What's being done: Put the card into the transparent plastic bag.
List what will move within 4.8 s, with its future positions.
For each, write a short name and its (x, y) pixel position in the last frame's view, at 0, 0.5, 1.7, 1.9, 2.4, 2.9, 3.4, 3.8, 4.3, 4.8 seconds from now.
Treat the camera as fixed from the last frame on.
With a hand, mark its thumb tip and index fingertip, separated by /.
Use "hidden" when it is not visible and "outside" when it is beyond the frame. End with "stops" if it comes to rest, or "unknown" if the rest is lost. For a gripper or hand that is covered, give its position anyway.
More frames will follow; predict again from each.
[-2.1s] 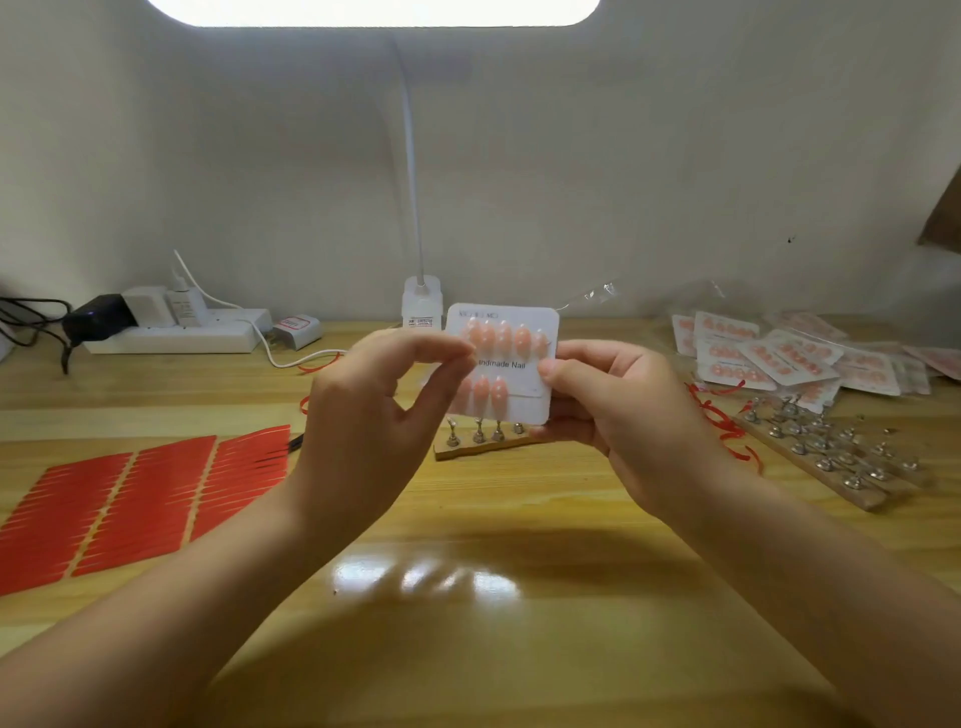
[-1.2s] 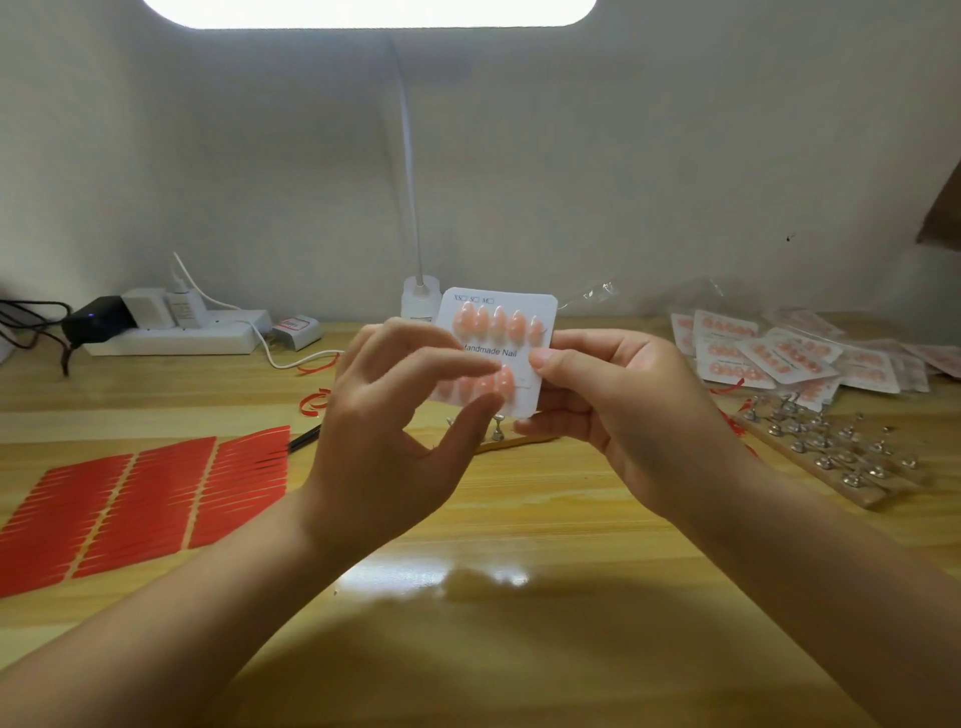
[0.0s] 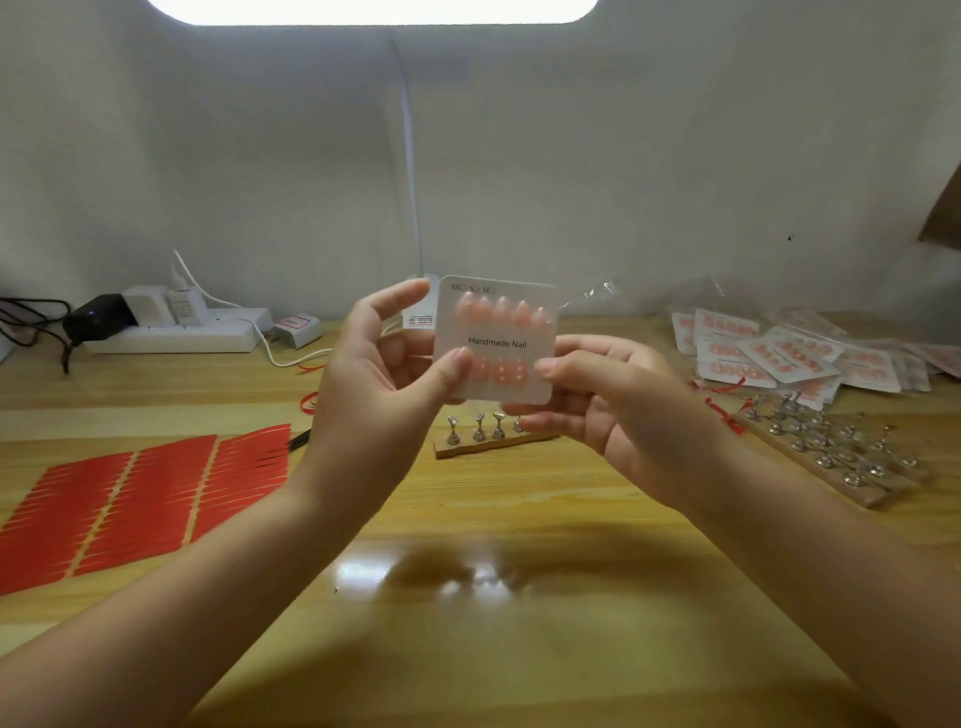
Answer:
white press-on nail display card: (495, 339) (503, 350) (496, 398) (487, 412) (524, 494) stops
pink press-on nail: (520, 372) (526, 379) hidden hidden (547, 519) (541, 514) stops
small pink press-on nail: hidden hidden hidden hidden (543, 405) (544, 406) (542, 417) (515, 419) (500, 429) (495, 412)
left hand: (465, 357)/(433, 284) (480, 372)/(440, 302) (498, 428)/(458, 362) (489, 440)/(457, 380) (533, 512)/(467, 382) (459, 430)/(423, 355) (460, 430)/(433, 361) (500, 431)/(490, 366) (494, 434)/(489, 373) (500, 420)/(479, 342)
right hand: (533, 373)/(512, 363) (528, 380)/(504, 369) (515, 420)/(502, 412) (511, 423)/(498, 431) (572, 408)/(575, 415) (545, 412)/(538, 407) (538, 420)/(536, 421) (519, 428)/(512, 425) (503, 440)/(495, 432) (503, 428)/(494, 421)

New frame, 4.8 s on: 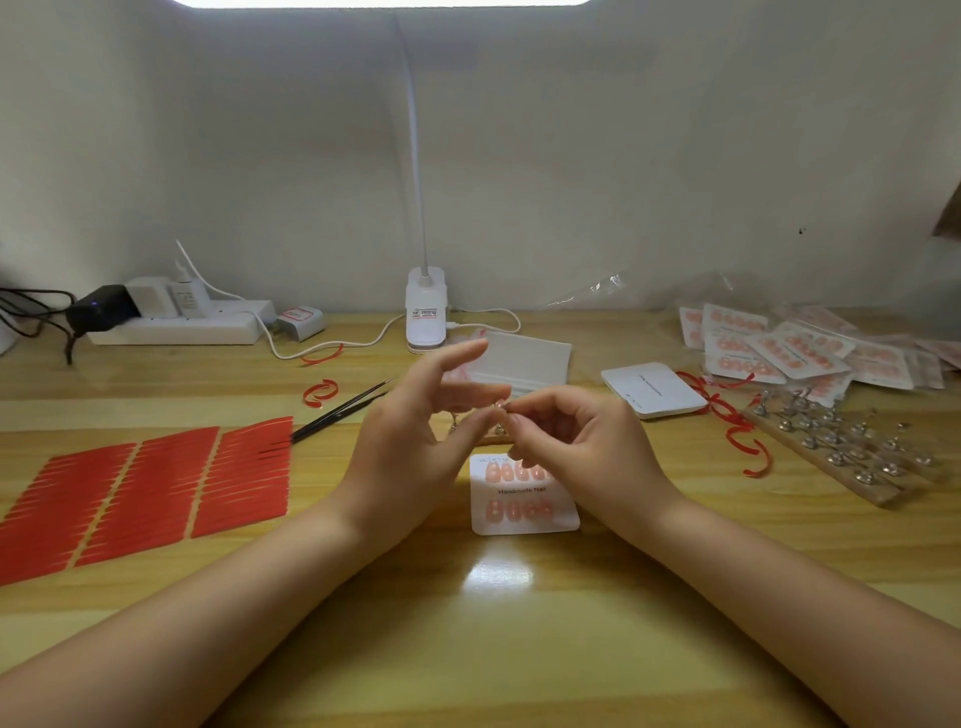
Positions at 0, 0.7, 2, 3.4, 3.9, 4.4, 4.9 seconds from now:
small pink press-on nail: (500, 405) (500, 385) (502, 380) (490, 402) hidden hidden hidden
left hand: (505, 413)/(485, 334) (502, 392)/(471, 321) (491, 380)/(482, 311) (483, 401)/(479, 366) (491, 394)/(479, 372) (476, 407)/(477, 388) (492, 413)/(475, 388)
right hand: (508, 422)/(499, 414) (503, 407)/(506, 408) (510, 394)/(504, 399) (515, 412)/(516, 415) (519, 408)/(521, 411) (563, 393)/(562, 395) (551, 411)/(553, 402)

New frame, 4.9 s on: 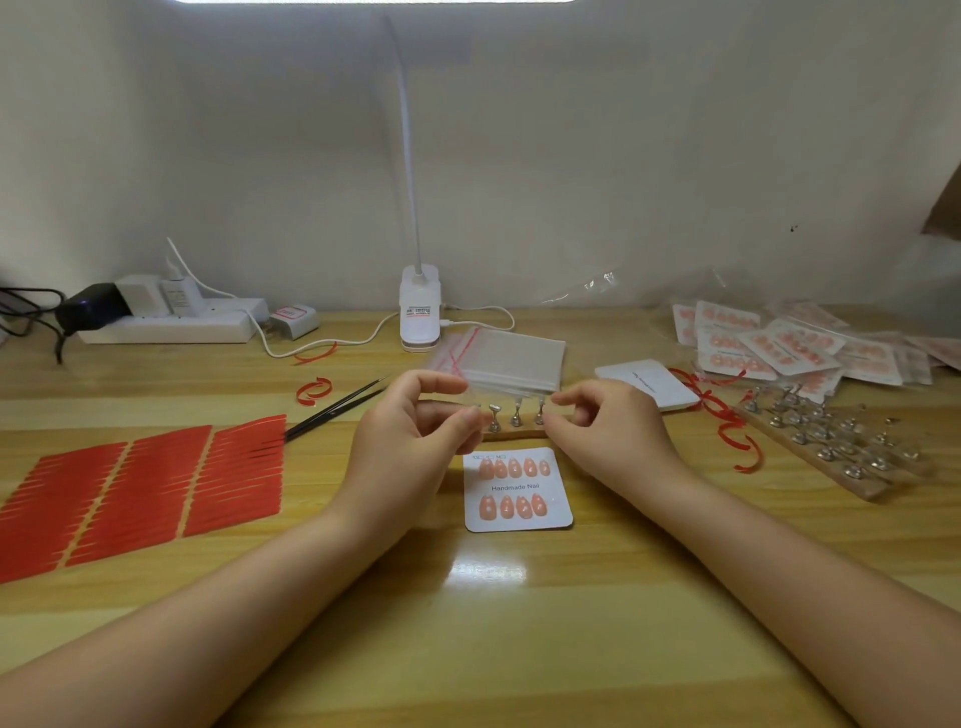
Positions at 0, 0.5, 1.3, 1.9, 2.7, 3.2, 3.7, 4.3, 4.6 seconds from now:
white press-on nail display card: (515, 488) (515, 488) (515, 488) (515, 488) (514, 489) (517, 488) (488, 395) (475, 384) (490, 395)
pink press-on nail: (539, 506) (539, 506) (539, 506) (539, 506) (538, 505) (541, 509) (508, 427) (490, 415) (510, 424)
small pink press-on nail: hidden (491, 406) (498, 396) (502, 389) (492, 407) (493, 413) (439, 341) (451, 352) (464, 369)
left hand: (485, 411)/(468, 385) (491, 405)/(475, 357) (496, 406)/(472, 331) (508, 415)/(471, 312) (495, 409)/(474, 342) (494, 424)/(496, 412) (433, 336)/(441, 339) (445, 351)/(458, 350) (453, 374)/(455, 337)
right hand: (545, 408)/(546, 399) (488, 416)/(492, 422) (504, 394)/(491, 415) (500, 394)/(493, 414) (535, 545)/(518, 450) (539, 539)/(526, 440) (504, 453)/(516, 350) (504, 402)/(488, 406) (519, 397)/(502, 406)

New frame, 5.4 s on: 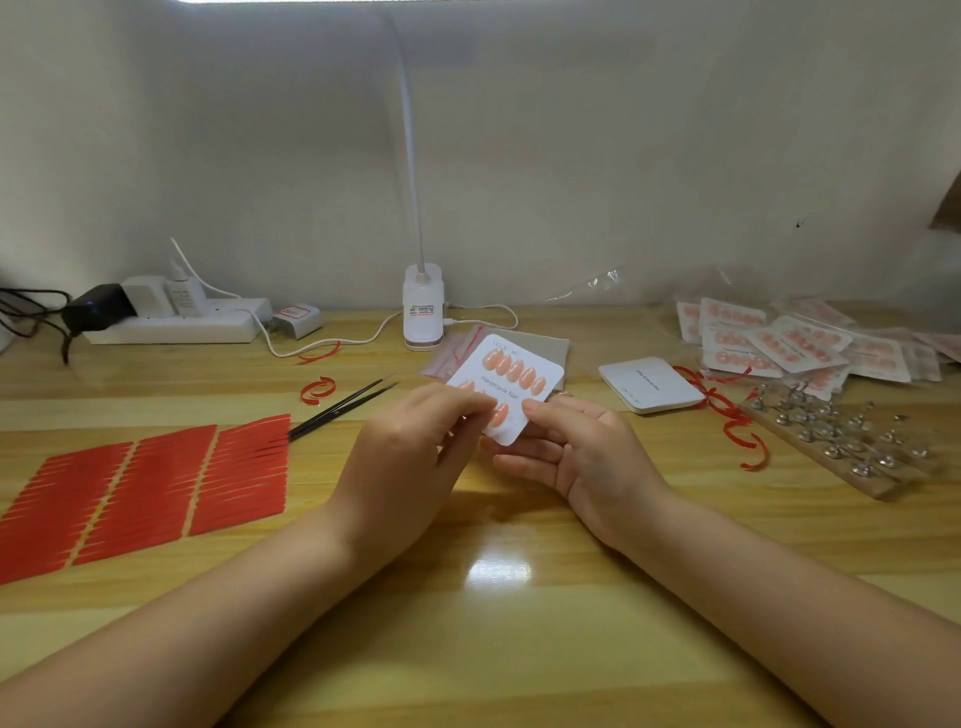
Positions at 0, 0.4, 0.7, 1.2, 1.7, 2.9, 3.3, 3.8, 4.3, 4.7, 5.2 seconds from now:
white press-on nail display card: (500, 389) (497, 389) (496, 388) (510, 386) (510, 387) (497, 332) (491, 335) (495, 338) (484, 337) (487, 342) (495, 327)
pink press-on nail: (499, 416) (501, 417) (502, 419) (505, 421) (510, 423) hidden hidden hidden hidden hidden (509, 356)
small pink press-on nail: (494, 408) (502, 416) (501, 419) hidden hidden (511, 361) (509, 369) (517, 372) (499, 357) (509, 369) (528, 356)
left hand: (485, 416)/(488, 407) (491, 417)/(487, 410) (489, 412)/(485, 413) (467, 383)/(467, 380) (463, 379)/(466, 374) (494, 353)/(487, 351) (508, 366)/(498, 366) (509, 375)/(501, 362) (481, 349)/(481, 348) (502, 366)/(492, 366) (453, 317)/(415, 268)
right hand: (518, 404)/(496, 407) (514, 400)/(490, 400) (511, 406)/(494, 397) (514, 406)/(510, 380) (511, 397)/(508, 408) (530, 343)/(509, 361) (521, 344)/(495, 375) (526, 345)/(500, 372) (517, 350)/(493, 371) (517, 346)/(494, 375) (531, 336)/(516, 355)

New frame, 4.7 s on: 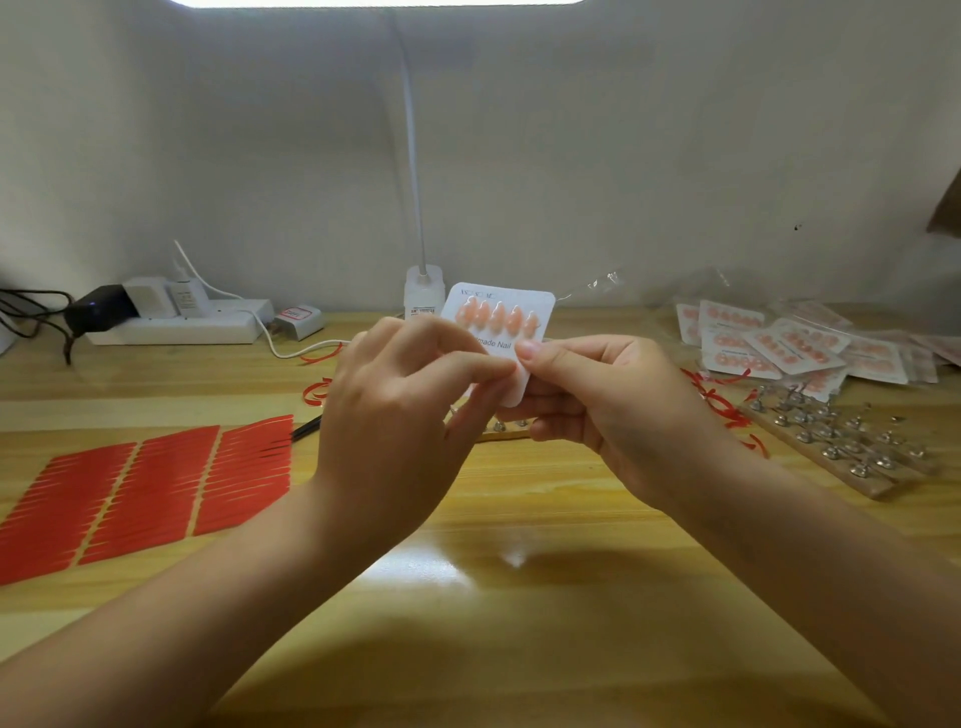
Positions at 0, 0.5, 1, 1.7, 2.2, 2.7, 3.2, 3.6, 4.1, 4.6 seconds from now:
white press-on nail display card: (491, 344) (499, 329) (492, 334) (494, 353) (490, 365) (484, 380) (479, 397) (477, 393) (481, 380) (483, 368)
pink press-on nail: hidden (512, 358) (510, 362) (517, 381) (513, 394) (501, 409) hidden hidden hidden (504, 398)
small pink press-on nail: (512, 371) (530, 358) (526, 361) (532, 379) (529, 392) (516, 409) hidden hidden hidden (522, 400)
left hand: (505, 368)/(495, 368) (457, 319)/(419, 271) (452, 331)/(466, 340) (463, 354)/(472, 363) (461, 364)/(469, 370) (461, 380)/(434, 337) (500, 408)/(499, 370) (495, 403)/(486, 369) (490, 399)/(495, 361) (463, 379)/(423, 324)
right hand: (520, 348)/(497, 376) (534, 338)/(519, 357) (526, 358)/(517, 374) (525, 377)/(518, 388) (526, 391)/(511, 396) (524, 392)/(500, 401) (515, 400)/(485, 415) (513, 397)/(484, 412) (523, 387)/(491, 401) (523, 384)/(502, 400)

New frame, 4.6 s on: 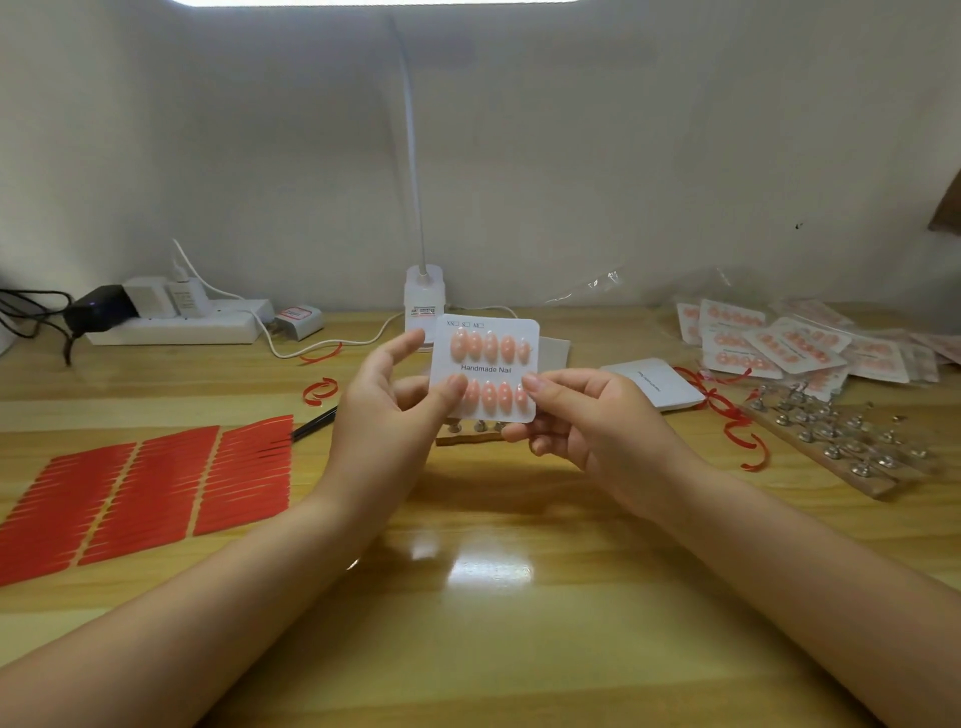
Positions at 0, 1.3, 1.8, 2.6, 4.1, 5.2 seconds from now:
white press-on nail display card: (483, 368) (494, 383) (489, 389) (483, 391) (503, 483) (496, 486)
transparent plastic bag: (504, 355) (504, 355) (504, 355) (504, 355) (504, 355) (517, 341)
pink press-on nail: (505, 398) (517, 410) (512, 418) (504, 421) hidden (495, 509)
small pink press-on nail: (522, 399) (533, 407) (529, 414) hidden (506, 517) (507, 518)
left hand: (464, 379)/(423, 324) (476, 396)/(442, 346) (467, 399)/(444, 359) (482, 414)/(477, 384) (492, 471)/(467, 443) (443, 355)/(439, 348)
right hand: (523, 383)/(503, 400) (523, 401)/(510, 418) (526, 401)/(517, 424) (513, 411)/(510, 437) (584, 371)/(575, 363) (591, 324)/(586, 360)

